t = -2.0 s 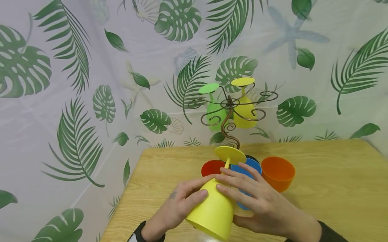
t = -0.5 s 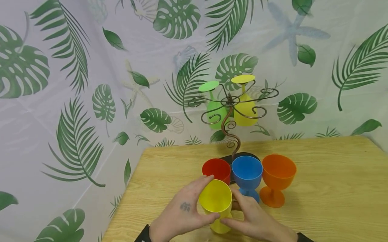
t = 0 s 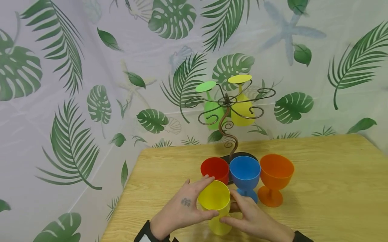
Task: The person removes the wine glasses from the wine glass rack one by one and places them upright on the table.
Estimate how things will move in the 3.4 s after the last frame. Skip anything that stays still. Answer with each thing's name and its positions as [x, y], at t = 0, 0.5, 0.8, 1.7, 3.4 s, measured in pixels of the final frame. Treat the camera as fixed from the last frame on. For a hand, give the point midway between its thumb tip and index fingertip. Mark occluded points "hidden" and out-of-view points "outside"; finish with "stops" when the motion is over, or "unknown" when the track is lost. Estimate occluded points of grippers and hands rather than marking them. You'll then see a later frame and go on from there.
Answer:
left hand: [221, 189] [222, 188] [224, 189] [239, 145] [254, 111]
right hand: [223, 197] [224, 197] [231, 197] [276, 137] [250, 108]

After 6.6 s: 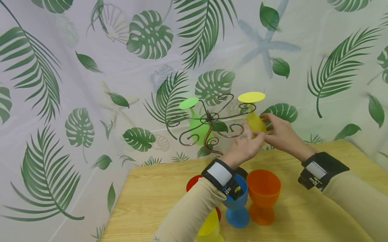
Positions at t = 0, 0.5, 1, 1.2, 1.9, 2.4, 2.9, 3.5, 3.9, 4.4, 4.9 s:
yellow plastic wine glass: [255, 121] [260, 128] [264, 136] [265, 141] [265, 165] [252, 191] [249, 203] [248, 227] [251, 239] [249, 227] [242, 227]
left hand: [258, 128] [260, 130] [257, 136] [258, 139] [260, 166] [249, 189] [245, 197] [243, 199] [236, 200] [244, 207] [238, 210]
right hand: [258, 124] [264, 130] [267, 137] [269, 141] [270, 164] [259, 186] [264, 193] [252, 232] [252, 230] [252, 219] [247, 218]

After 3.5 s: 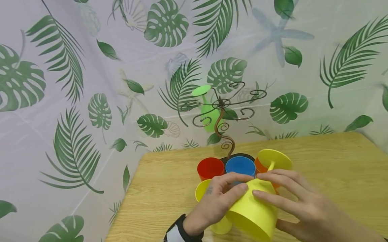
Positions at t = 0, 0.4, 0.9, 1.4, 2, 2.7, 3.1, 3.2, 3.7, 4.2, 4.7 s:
yellow plastic wine glass: [256, 200] [259, 212] [257, 203] [250, 205] [248, 205] stops
left hand: [252, 177] [245, 178] [253, 185] [247, 190] [246, 188] stops
right hand: [261, 203] [260, 204] [260, 198] [254, 198] [252, 197] [250, 195] [250, 195] [250, 195] [256, 198] [268, 189] [265, 173]

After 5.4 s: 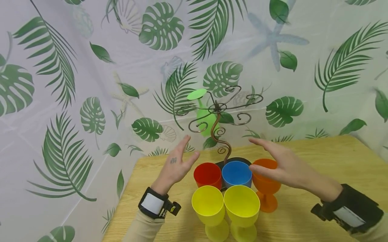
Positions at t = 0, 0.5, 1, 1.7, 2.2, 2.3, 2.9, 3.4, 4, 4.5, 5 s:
left hand: [200, 142] [201, 136] [201, 132] [206, 124] [209, 124] [209, 125] [212, 123] [211, 124] [208, 124] [205, 124] [201, 124]
right hand: [251, 150] [245, 141] [240, 131] [227, 119] [219, 118] [219, 119] [221, 116] [225, 117] [221, 118] [218, 120] [215, 122]

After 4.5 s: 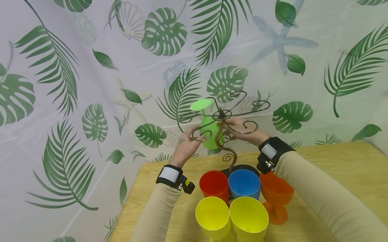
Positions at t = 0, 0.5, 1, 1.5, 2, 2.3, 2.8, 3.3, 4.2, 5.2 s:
green plastic wine glass: [209, 127] [203, 128] [201, 131] [198, 131] [193, 134] [191, 137] [188, 144] [191, 150] [208, 166] [236, 183]
left hand: [209, 130] [205, 130] [204, 132] [202, 132] [198, 134] [196, 137] [192, 145] [195, 149] [208, 163] [233, 174]
right hand: [222, 125] [220, 127] [218, 131] [219, 131] [222, 126] [227, 129] [234, 138] [216, 156] [225, 170] [256, 187]

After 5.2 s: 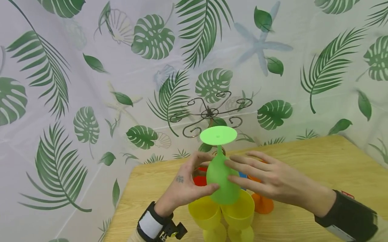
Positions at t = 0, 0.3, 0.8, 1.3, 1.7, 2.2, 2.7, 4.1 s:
green plastic wine glass: [222, 172] [225, 173] [232, 180] [249, 184] [262, 184] [279, 181] [285, 193] [274, 212]
left hand: [220, 166] [222, 166] [229, 169] [235, 169] [242, 170] [250, 170] unknown
right hand: [239, 175] [239, 174] [242, 175] [254, 192] [271, 182] [284, 177] [288, 188] [275, 201]

